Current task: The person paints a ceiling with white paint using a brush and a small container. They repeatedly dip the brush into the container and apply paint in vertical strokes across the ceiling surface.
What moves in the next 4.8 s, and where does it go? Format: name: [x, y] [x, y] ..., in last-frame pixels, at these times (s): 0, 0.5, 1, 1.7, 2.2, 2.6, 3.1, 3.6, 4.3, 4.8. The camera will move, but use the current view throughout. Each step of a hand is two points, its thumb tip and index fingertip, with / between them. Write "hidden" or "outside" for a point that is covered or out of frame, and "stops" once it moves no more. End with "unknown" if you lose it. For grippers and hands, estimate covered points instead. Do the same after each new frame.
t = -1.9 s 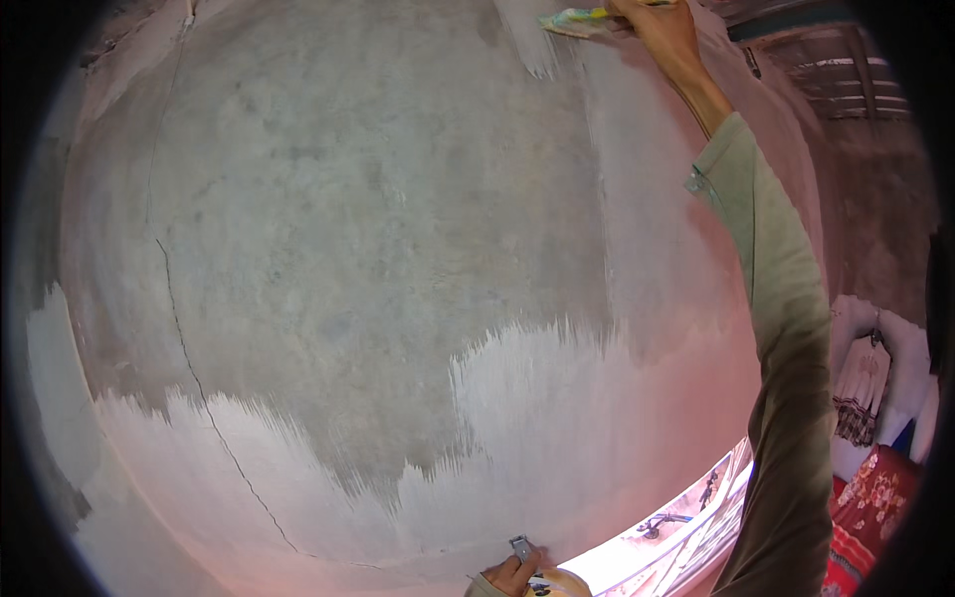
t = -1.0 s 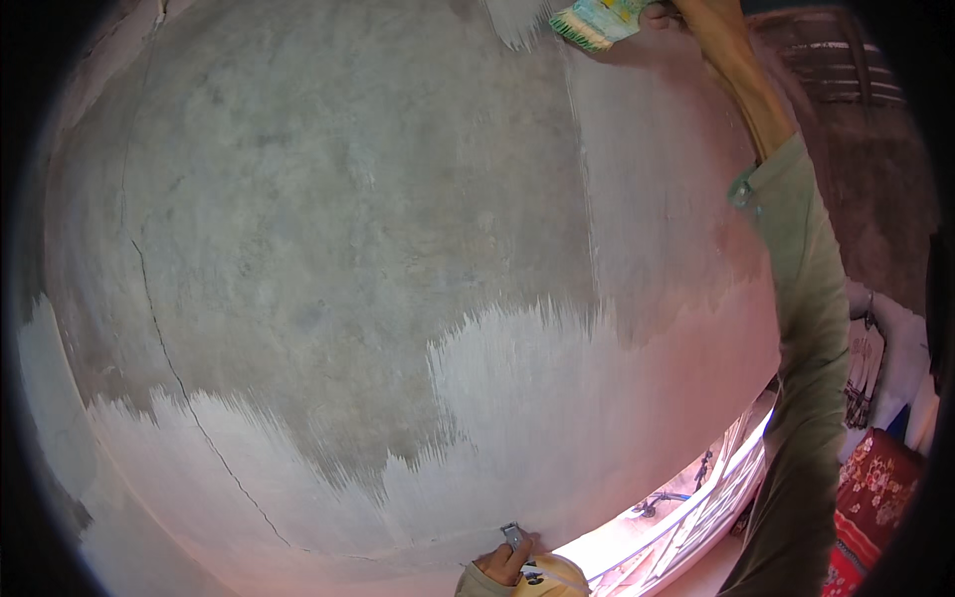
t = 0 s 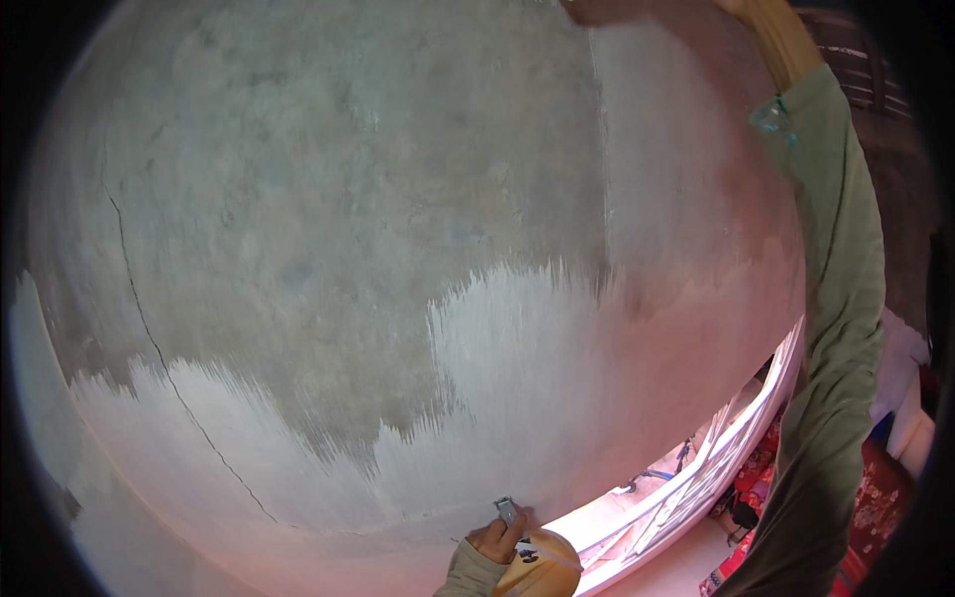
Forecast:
yellow-green paintbrush: [577, 16] [579, 68] [565, 54] [555, 29] [611, 56] [616, 126] [647, 118] outside outside outside
small yellow paint container: [540, 567] [537, 571] [538, 572] [538, 571] [538, 573] [536, 575] [541, 568] [546, 542] stops
left hand: [508, 542]/[524, 514] [504, 543]/[519, 517] [507, 545]/[522, 517] [513, 546]/[522, 516] [515, 544]/[525, 514] [509, 542]/[522, 512] [509, 537]/[524, 511] [533, 544]/[526, 509] [519, 527]/[523, 508] [521, 530]/[525, 510]
right hand: outside [562, 13]/[575, 33] outside outside outside/[609, 22] [624, 86]/[632, 97] [656, 97]/[655, 75] outside outside outside

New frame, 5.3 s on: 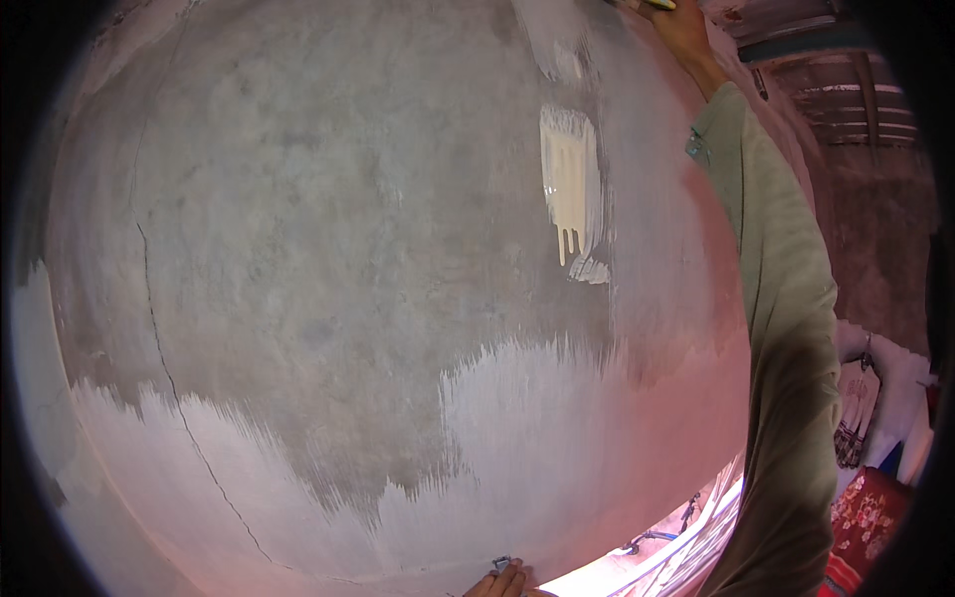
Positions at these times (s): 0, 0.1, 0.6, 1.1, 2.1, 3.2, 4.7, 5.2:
yellow-green paintbrush: [645, 3] [640, 6] [642, 14] [648, 14] hidden [665, 30] [664, 61] [646, 74]
right hand: [628, 0]/outside [645, 10]/[638, 3] [644, 16]/[638, 10] [632, 1]/outside [680, 1]/outside [670, 27]/[665, 18] [685, 48]/[676, 36] [668, 88]/[657, 73]

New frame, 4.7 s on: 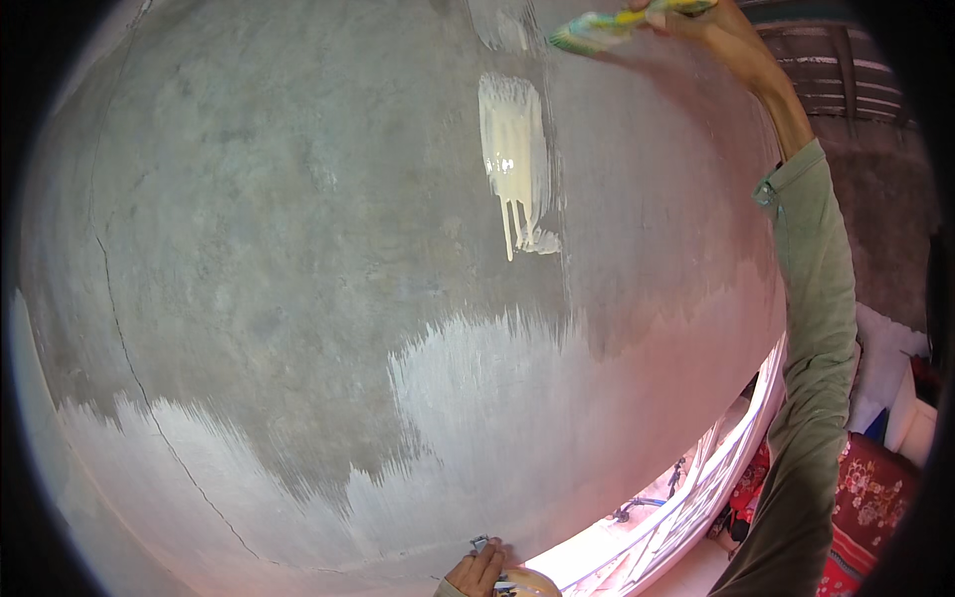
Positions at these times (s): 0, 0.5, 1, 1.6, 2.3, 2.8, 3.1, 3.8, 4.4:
yellow-green paintbrush: [624, 21] [603, 33] [591, 24] [612, 101] [628, 233] [521, 109] [547, 189] [592, 398] [557, 80]
small yellow paint container: [525, 585] [527, 589] [528, 591] [525, 594] stops
left hand: [516, 584]/[504, 548] [508, 581]/[506, 549] [509, 583]/[504, 548] [506, 586]/[501, 552] [493, 572]/[506, 549] [498, 576]/[502, 550] [502, 580]/[501, 549] [491, 573]/[501, 549] [496, 574]/[500, 549]
right hand: [646, 7]/outside [627, 47]/[615, 32] [608, 25]/[604, 20] outside [672, 226]/[650, 205] [561, 47]/[562, 39] [570, 103]/[571, 85] [617, 435]/[606, 413] [594, 62]/[583, 52]

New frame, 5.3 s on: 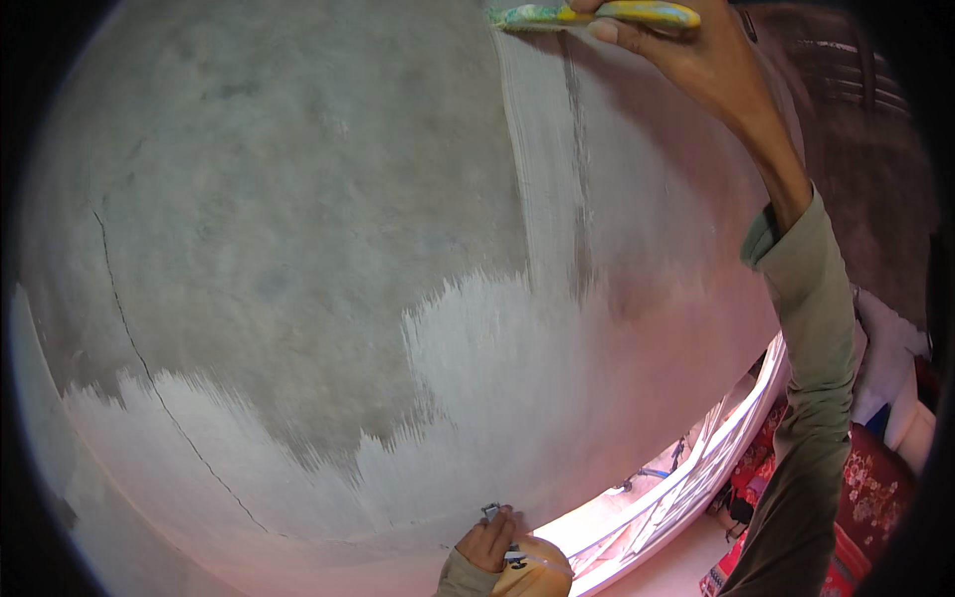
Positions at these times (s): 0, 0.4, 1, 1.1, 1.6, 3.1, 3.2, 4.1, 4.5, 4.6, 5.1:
yellow-green paintbrush: [579, 15] [623, 193] [661, 298] [659, 242] [645, 246] [652, 315] [657, 288] [616, 38] outside outside [656, 44]
right hand: [598, 29]/[590, 16] [647, 234]/[637, 203] [675, 317]/[671, 297] [677, 255]/[670, 235] [660, 294]/[659, 265] [663, 348]/[659, 318] [665, 321]/[663, 290] [626, 39]/[622, 29] outside outside [673, 43]/[664, 32]

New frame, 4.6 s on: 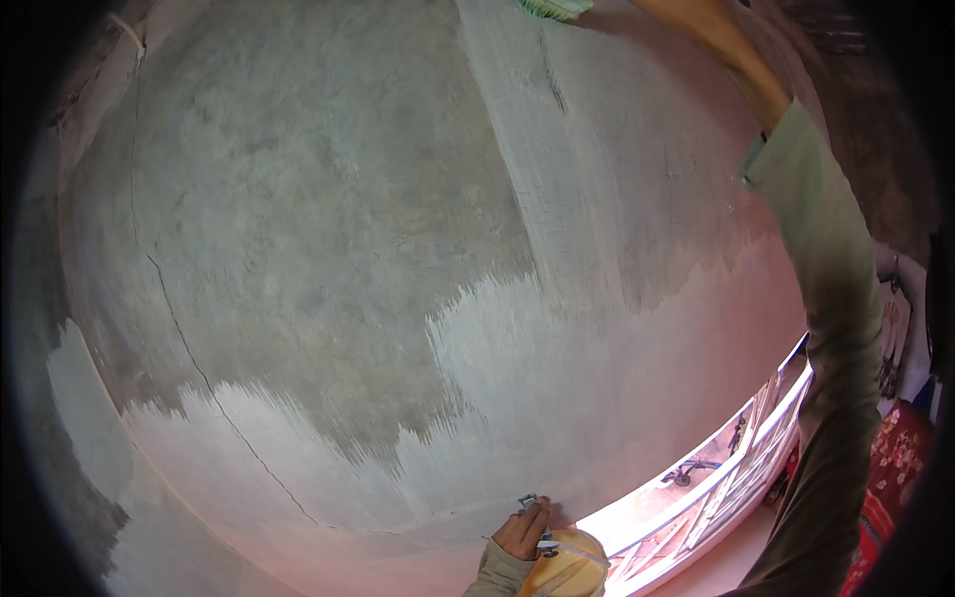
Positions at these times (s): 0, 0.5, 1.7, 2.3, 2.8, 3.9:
yellow-green paintbrush: [557, 6] [605, 44] hidden outside [593, 105] hidden
small yellow paint container: [567, 566] [564, 567] [569, 537] [573, 550] [572, 539] [574, 536]
right hand: outside [619, 39]/[610, 29] outside outside [618, 112]/[601, 88] outside

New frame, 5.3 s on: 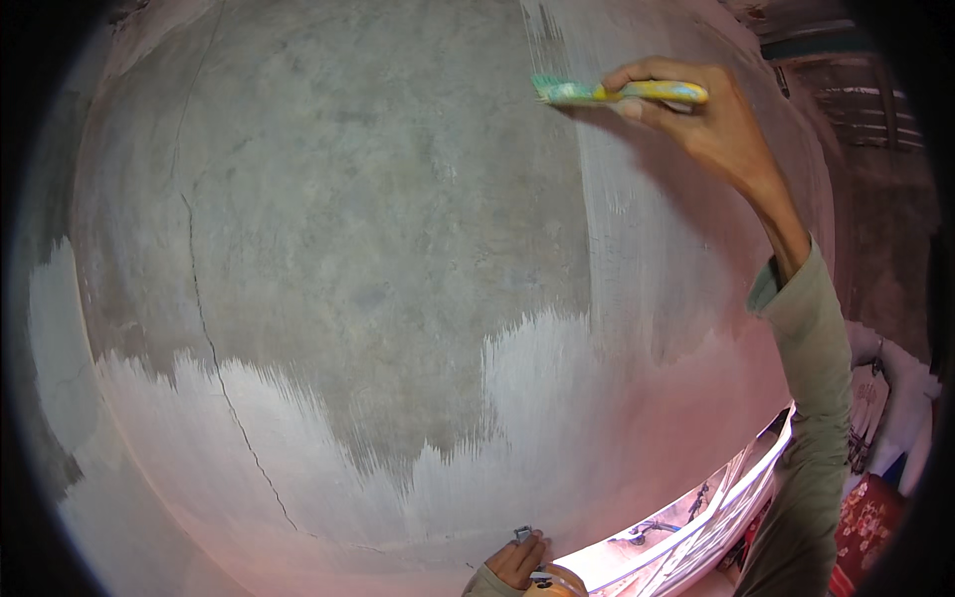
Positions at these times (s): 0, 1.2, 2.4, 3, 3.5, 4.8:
yellow-green paintbrush: [607, 94] [573, 12] hidden [570, 41] [615, 140] [641, 179]
right hand: [631, 104]/[621, 86] [571, 30]/[567, 12] outside [598, 43]/[594, 34] [632, 171]/[628, 137] [668, 207]/[661, 178]

